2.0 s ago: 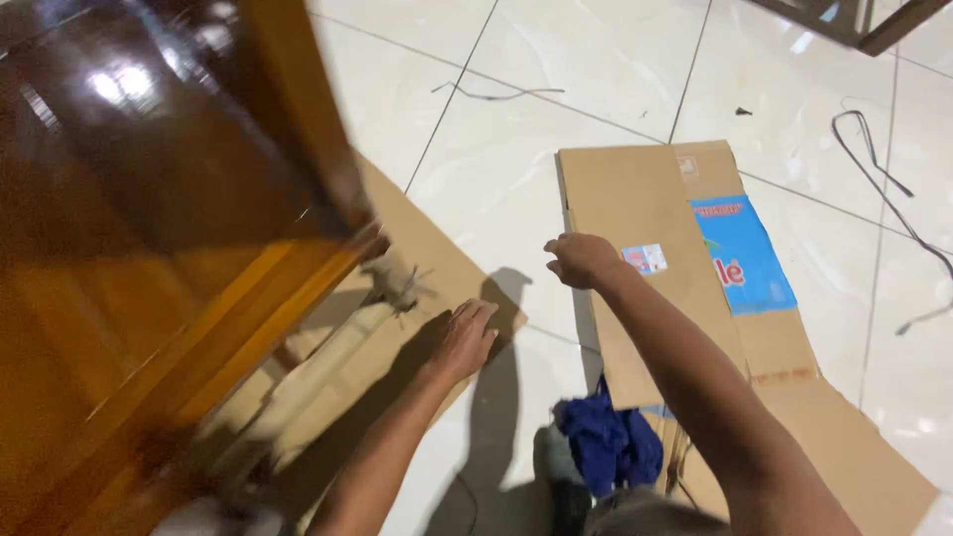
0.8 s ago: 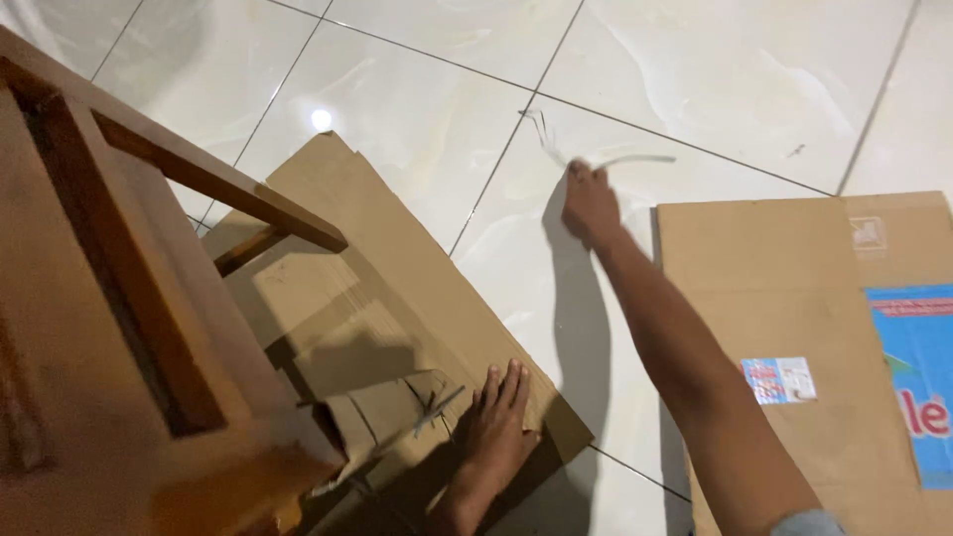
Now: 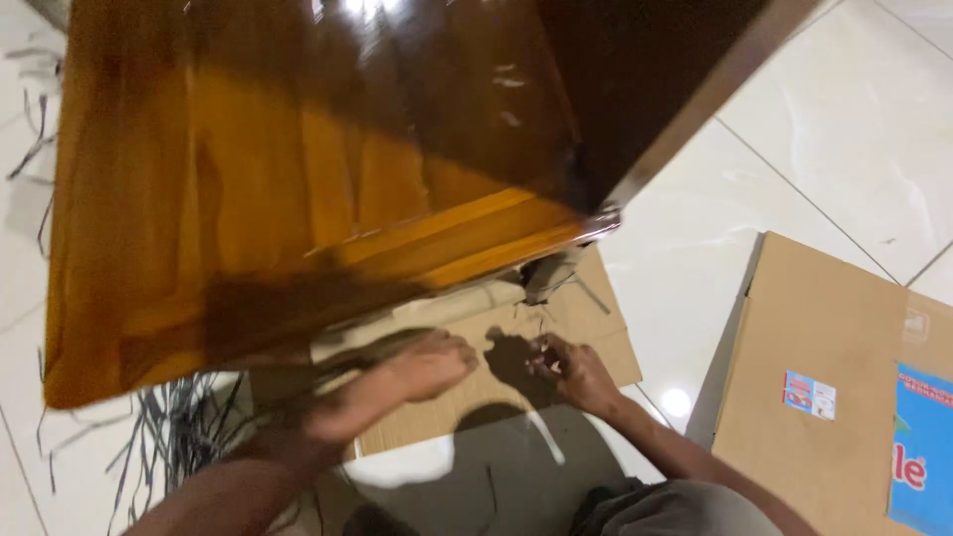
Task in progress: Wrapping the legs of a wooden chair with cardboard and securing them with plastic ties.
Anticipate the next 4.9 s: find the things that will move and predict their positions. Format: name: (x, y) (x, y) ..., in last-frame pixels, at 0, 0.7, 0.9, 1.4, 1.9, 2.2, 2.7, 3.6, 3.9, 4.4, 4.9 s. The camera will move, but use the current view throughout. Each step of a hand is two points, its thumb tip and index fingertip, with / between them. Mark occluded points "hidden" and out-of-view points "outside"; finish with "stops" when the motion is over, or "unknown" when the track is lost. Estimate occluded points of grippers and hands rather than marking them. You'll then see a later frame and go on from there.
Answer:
black plastic tie: (541, 354) (518, 295) (513, 293) (505, 286) (499, 282) (494, 293) (479, 292) (474, 281) (470, 267) (470, 276) (465, 274)
folded cardboard strip: (421, 316) (414, 279) (412, 283) (409, 282) (413, 286) (411, 296) (412, 299) (405, 303) (403, 299) stops
left hand: (459, 372)/(464, 367) (463, 279)/(469, 251) (468, 272)/(471, 250) (467, 269)/(464, 260) (466, 277)/(468, 262) (461, 278)/(465, 266) (472, 287)/(459, 284) (472, 248)/(468, 254) (473, 255)/(466, 250) (467, 262)/(467, 241) (464, 269)/(463, 256)
right hand: (535, 371)/(531, 358) (515, 296)/(515, 297) (509, 293)/(511, 296) (501, 268)/(502, 277) (488, 276)/(490, 282) (502, 272)/(496, 278) (487, 266)/(488, 279) (474, 265)/(479, 278) (473, 264)/(480, 284) (474, 257)/(474, 281) (469, 274)/(472, 302)

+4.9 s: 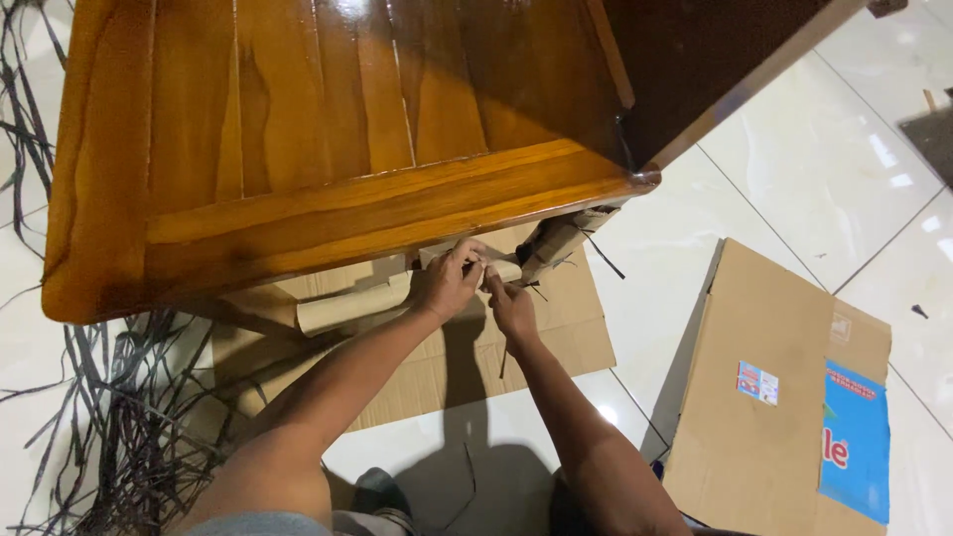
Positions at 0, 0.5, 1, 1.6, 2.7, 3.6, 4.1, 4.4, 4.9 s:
left hand: (482, 266)/(482, 253) (483, 265)/(482, 253) (484, 275)/(483, 269) (483, 273)/(492, 265) (488, 253)/(487, 255) (491, 257)/(487, 255) (495, 283)/(488, 258) (497, 281)/(490, 259) (489, 248)/(494, 247)
right hand: (486, 273)/(485, 301) (495, 278)/(504, 298) (495, 259)/(491, 271) (515, 251)/(499, 261) (509, 274)/(510, 279) (499, 259)/(498, 276) (496, 287)/(502, 262) (487, 282)/(486, 274) (492, 281)/(493, 288)

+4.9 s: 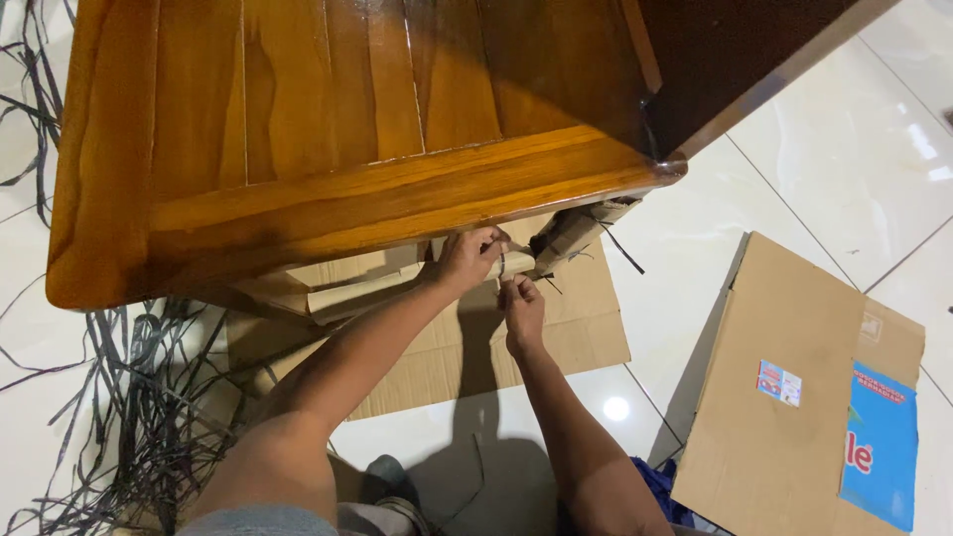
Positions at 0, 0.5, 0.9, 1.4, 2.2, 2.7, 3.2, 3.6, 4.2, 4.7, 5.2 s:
left hand: (502, 246)/(506, 245) (496, 243)/(503, 238) (510, 250)/(508, 212) (509, 238)/(507, 236) (511, 257)/(515, 254) (512, 263)/(519, 259) (514, 259)/(519, 257) (509, 262)/(512, 266) (503, 265)/(506, 263) (507, 262)/(507, 259) (507, 258)/(509, 257)
right hand: (504, 279)/(505, 287) (504, 275)/(498, 278) (507, 276)/(502, 275) (511, 283)/(505, 285) (511, 282)/(507, 282) (522, 275)/(522, 283) (513, 277)/(515, 274) (512, 279)/(512, 275) (516, 273)/(514, 269) (522, 268)/(528, 265) (517, 268)/(513, 267)

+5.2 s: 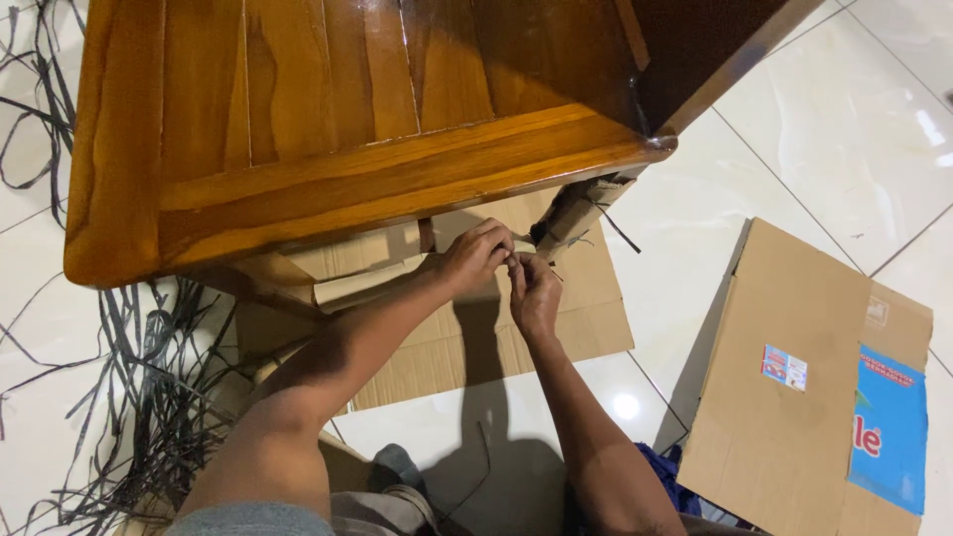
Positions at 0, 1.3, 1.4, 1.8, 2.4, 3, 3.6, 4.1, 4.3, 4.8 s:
left hand: (505, 251)/(507, 249) (495, 235)/(490, 232) (493, 234)/(489, 232) (493, 230)/(488, 229) (495, 245)/(493, 241) (503, 243)/(503, 239) (499, 251)/(500, 249) stops
right hand: (515, 259)/(511, 259) (513, 269)/(507, 277) (512, 270)/(506, 278) (512, 273)/(509, 282) (510, 265)/(511, 258) (506, 254)/(507, 255) (515, 256)/(511, 258) stops

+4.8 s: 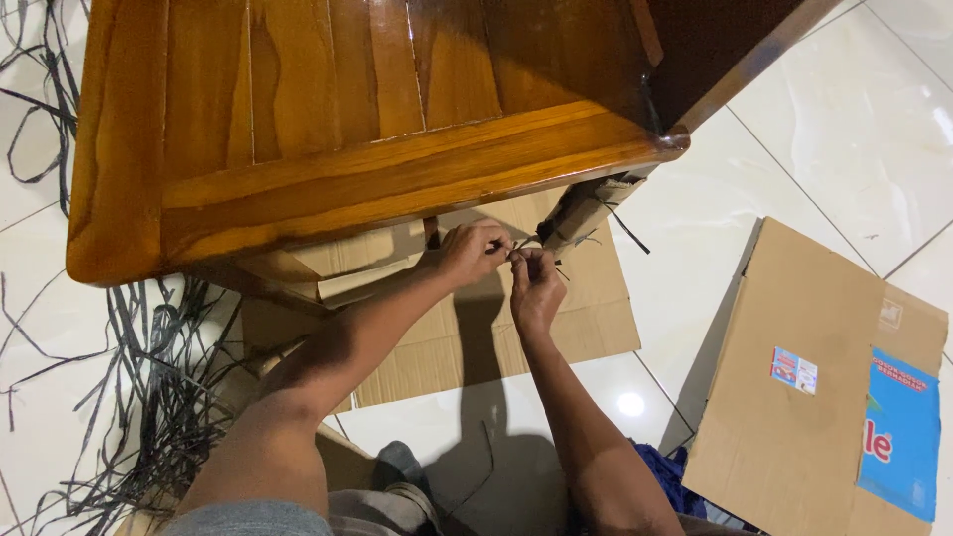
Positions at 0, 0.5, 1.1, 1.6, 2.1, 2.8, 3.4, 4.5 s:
right hand: (520, 257)/(523, 255) (516, 258)/(516, 253) (513, 259)/(514, 255) (514, 258)/(511, 256) (512, 259)/(511, 254) (510, 266)/(512, 267) (514, 264)/(513, 272) (532, 254)/(528, 261)

